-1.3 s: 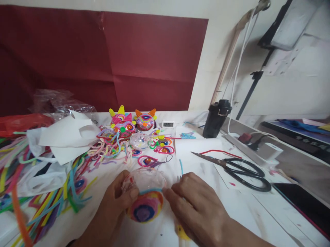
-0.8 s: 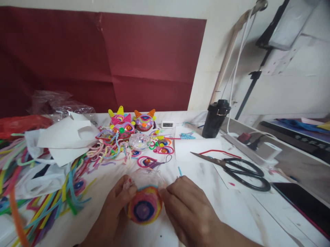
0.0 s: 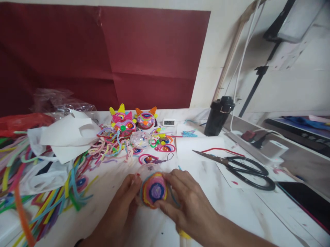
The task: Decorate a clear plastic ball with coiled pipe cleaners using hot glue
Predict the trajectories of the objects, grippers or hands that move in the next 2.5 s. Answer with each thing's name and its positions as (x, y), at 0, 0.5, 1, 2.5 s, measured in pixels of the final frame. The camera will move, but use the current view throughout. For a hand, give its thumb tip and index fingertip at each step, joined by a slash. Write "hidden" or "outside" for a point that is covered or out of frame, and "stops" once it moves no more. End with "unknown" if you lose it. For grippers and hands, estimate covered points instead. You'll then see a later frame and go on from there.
clear plastic ball with colorful coils: (153, 188) (148, 193) (140, 198) (131, 200)
light blue pipe cleaner: (180, 169) (181, 169) (167, 168) (156, 167)
left hand: (144, 175)/(143, 184) (139, 181)/(141, 174) (146, 181)/(135, 183) (138, 182)/(123, 185)
right hand: (160, 199)/(159, 179) (153, 204)/(151, 187) (145, 210)/(141, 188) (150, 192)/(141, 192)

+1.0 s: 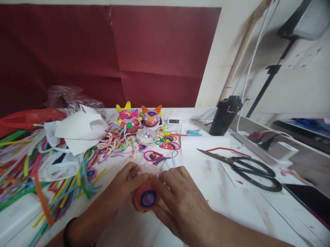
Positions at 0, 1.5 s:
clear plastic ball with colorful coils: (147, 189) (139, 190)
light blue pipe cleaner: (173, 163) (162, 161)
left hand: (153, 174)/(142, 176) (146, 174)/(131, 176)
right hand: (152, 200)/(148, 180) (157, 184)/(148, 183)

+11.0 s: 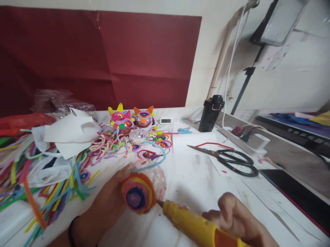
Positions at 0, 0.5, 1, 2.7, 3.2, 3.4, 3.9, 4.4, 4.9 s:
clear plastic ball with colorful coils: hidden (139, 178) (143, 185) (146, 179) (135, 187) (135, 188) (136, 189) (139, 186) (142, 186)
yellow hot glue gun: (201, 228) (186, 205) (180, 211) stops
light blue pipe cleaner: hidden (145, 155) (150, 168) hidden hidden hidden (144, 176) (146, 175) (147, 174)
right hand: outside/(222, 224) (194, 215)/(189, 210) (168, 171)/(157, 167) (156, 180)/(151, 179) (145, 187)/(140, 186) (147, 183)/(138, 184) (153, 177)/(145, 182) (157, 177)/(146, 185) (156, 180)/(151, 187)

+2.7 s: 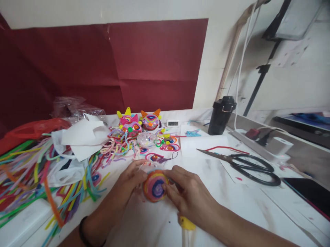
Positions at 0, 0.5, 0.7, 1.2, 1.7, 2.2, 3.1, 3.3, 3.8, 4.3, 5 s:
clear plastic ball with colorful coils: (155, 183) (144, 191) (144, 192) (146, 193) (149, 190) (151, 190) (149, 190) (149, 190) (153, 188) (147, 188) (145, 189)
left hand: (149, 172)/(148, 164) (152, 172)/(144, 171) (152, 175)/(142, 180) (151, 177)/(144, 178) (152, 174)/(147, 174) (150, 174)/(150, 173) (148, 175)/(145, 171) (147, 176)/(144, 168) (151, 178)/(149, 170) (151, 176)/(146, 173) (154, 176)/(143, 176)
right hand: (165, 185)/(159, 183) (154, 191)/(149, 190) (156, 187)/(147, 188) (162, 181)/(154, 185) (166, 182)/(155, 190) (165, 184)/(161, 191) (164, 182)/(156, 192) (162, 182)/(159, 184) (155, 193)/(155, 164) (148, 196)/(146, 163) (162, 179)/(152, 179)

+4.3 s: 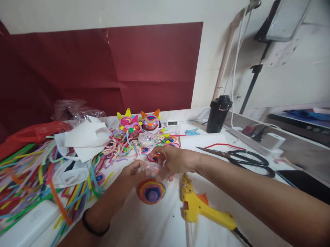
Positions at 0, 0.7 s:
right hand: (153, 192)/(149, 161) (165, 175)/(156, 175)

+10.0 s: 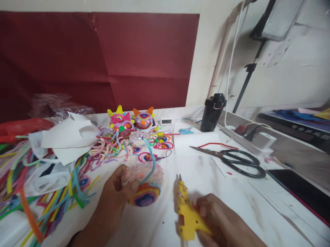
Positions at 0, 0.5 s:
yellow hot glue gun: (190, 216) (187, 228)
light blue pipe cleaner: (153, 163) (159, 158)
right hand: (198, 230)/(197, 222) (169, 191)/(157, 188)

